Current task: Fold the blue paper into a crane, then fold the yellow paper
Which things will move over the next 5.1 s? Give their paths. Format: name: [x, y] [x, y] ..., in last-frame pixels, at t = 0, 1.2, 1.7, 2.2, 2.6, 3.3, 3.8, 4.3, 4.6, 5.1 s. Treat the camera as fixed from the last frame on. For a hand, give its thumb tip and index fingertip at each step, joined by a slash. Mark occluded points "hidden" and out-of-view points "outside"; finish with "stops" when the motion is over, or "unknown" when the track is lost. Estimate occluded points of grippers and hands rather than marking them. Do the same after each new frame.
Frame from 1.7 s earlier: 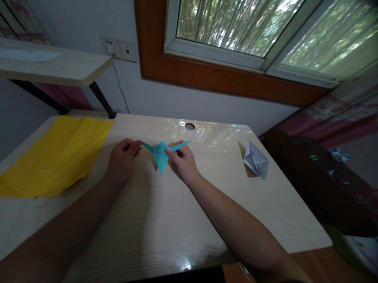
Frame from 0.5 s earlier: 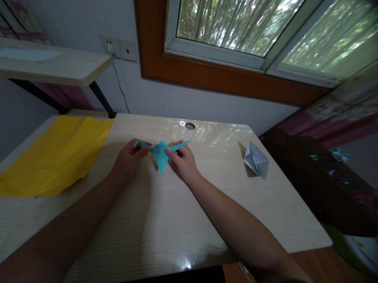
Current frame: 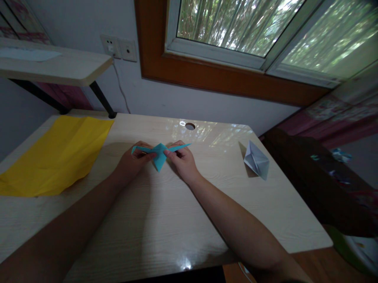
blue paper crane: [159, 155] [156, 151] [156, 151] [155, 150] [153, 152] [153, 154] [160, 153] [228, 153] [233, 161] [235, 162]
left hand: [158, 153]/[154, 153] [151, 149]/[149, 149] [153, 149]/[149, 147] [155, 151]/[150, 146] [154, 150]/[149, 145] [153, 150]/[151, 150] [154, 151]/[153, 145] [156, 155]/[159, 150] [155, 155]/[158, 150] [156, 155]/[158, 154]
right hand: [165, 151]/[166, 154] [172, 147]/[169, 144] [166, 151]/[164, 149] [164, 152]/[163, 149] [163, 153]/[164, 152] [162, 154]/[164, 153] [171, 152]/[171, 153] [237, 153]/[238, 155] [241, 164]/[245, 160] [237, 176]/[236, 177]

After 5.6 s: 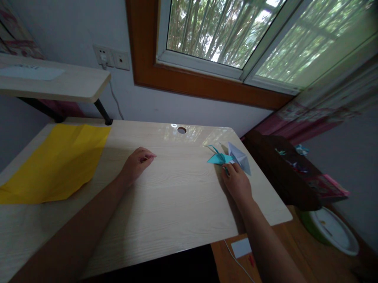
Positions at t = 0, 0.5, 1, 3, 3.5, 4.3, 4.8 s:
blue paper crane: [221, 159] [221, 157] [228, 153] [234, 155] stops
yellow paper sheet: [58, 164] [58, 164] [58, 164] [58, 164] [86, 163] [120, 163] [150, 166]
left hand: [154, 158]/[156, 158] [154, 158]/[156, 158] [153, 158]/[156, 158] [147, 153]/[150, 146] unknown
right hand: [224, 170]/[223, 167] [227, 166]/[226, 165] [236, 161]/[235, 160] [173, 168]/[168, 165] [173, 168]/[168, 165] [173, 167]/[169, 165] [179, 161]/[177, 153]

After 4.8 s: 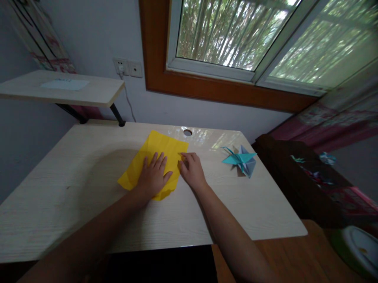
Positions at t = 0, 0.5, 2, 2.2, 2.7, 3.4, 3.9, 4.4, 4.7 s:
yellow paper sheet: [155, 164] [156, 166] [161, 163] [162, 161] [164, 164] [164, 169] [167, 161] [171, 154] [164, 157]
left hand: [170, 172]/[167, 158] [164, 171]/[162, 157] [147, 169]/[152, 162] [148, 170]/[152, 161] [151, 181]/[155, 165] [145, 167]/[145, 150] [133, 154]/[129, 143] [139, 159]/[133, 143] [135, 159]/[130, 143]
right hand: [181, 162]/[180, 153] [175, 166]/[177, 155] [180, 163]/[181, 154] [182, 162]/[184, 154] [189, 158]/[189, 155] [192, 157]/[198, 149] [197, 154]/[198, 149] [199, 154]/[202, 152] [195, 157]/[198, 153]

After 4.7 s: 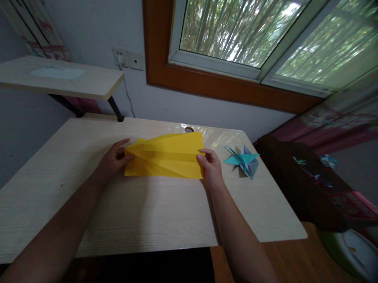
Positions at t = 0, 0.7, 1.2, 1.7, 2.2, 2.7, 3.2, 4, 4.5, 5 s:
yellow paper sheet: [165, 156] [161, 149] [160, 162] [162, 161] [166, 157] [160, 154] [161, 177] [172, 194] [164, 193] [158, 198]
left hand: [134, 157]/[129, 140] [124, 149]/[122, 146] [132, 151]/[122, 138] [133, 155]/[132, 142] [137, 159]/[133, 140] [128, 148]/[126, 138] [133, 149]/[135, 145] [161, 147]/[161, 137] [163, 152]/[161, 142] [165, 155]/[165, 147]
right hand: [198, 156]/[201, 152] [200, 155]/[198, 153] [199, 154]/[200, 155] [199, 153]/[202, 147] [203, 152]/[205, 148] [193, 157]/[193, 152] [182, 166]/[178, 159] [166, 154]/[168, 145] [168, 150]/[172, 145] [168, 152]/[171, 153]

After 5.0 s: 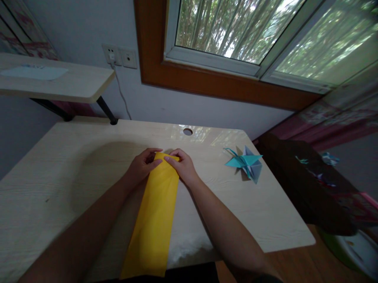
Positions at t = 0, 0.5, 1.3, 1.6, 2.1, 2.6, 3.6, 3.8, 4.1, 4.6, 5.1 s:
yellow paper sheet: [155, 211] [156, 211] [154, 211] [155, 213] [150, 213] [145, 206] [145, 206] [145, 206] [145, 206] [153, 193] [153, 191]
left hand: [162, 161]/[162, 152] [160, 160]/[161, 152] [159, 156]/[159, 150] [160, 159]/[159, 152] [162, 160]/[159, 152] [163, 162]/[165, 150] [164, 165]/[167, 150] [165, 165]/[167, 151] [164, 165]/[167, 151] [159, 157]/[156, 142] [158, 156]/[155, 141]
right hand: [165, 158]/[169, 158] [166, 157]/[169, 157] [166, 158]/[166, 156] [166, 157]/[163, 157] [167, 156]/[166, 159] [173, 152]/[172, 155] [174, 152]/[173, 155] [174, 152]/[173, 154] [174, 152]/[173, 153] [174, 150]/[176, 143] [171, 152]/[166, 149]

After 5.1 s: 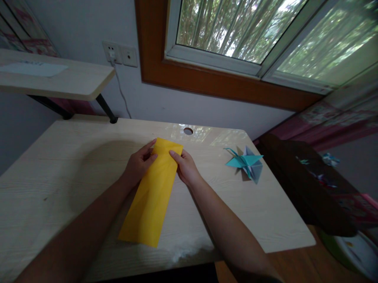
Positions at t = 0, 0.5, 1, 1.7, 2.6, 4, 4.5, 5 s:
yellow paper sheet: [153, 191] [153, 192] [152, 193] [152, 197] [152, 194] [163, 172] stops
left hand: [159, 155]/[155, 140] [156, 152]/[154, 141] [155, 152]/[154, 141] [157, 151]/[156, 155] [151, 149]/[152, 154] [158, 153]/[158, 145] [160, 155]/[160, 146] [160, 156]/[160, 147]
right hand: [172, 151]/[167, 149] [171, 152]/[167, 149] [171, 152]/[168, 150] [168, 155]/[165, 152] [176, 150]/[174, 156] [177, 149]/[176, 147] stops

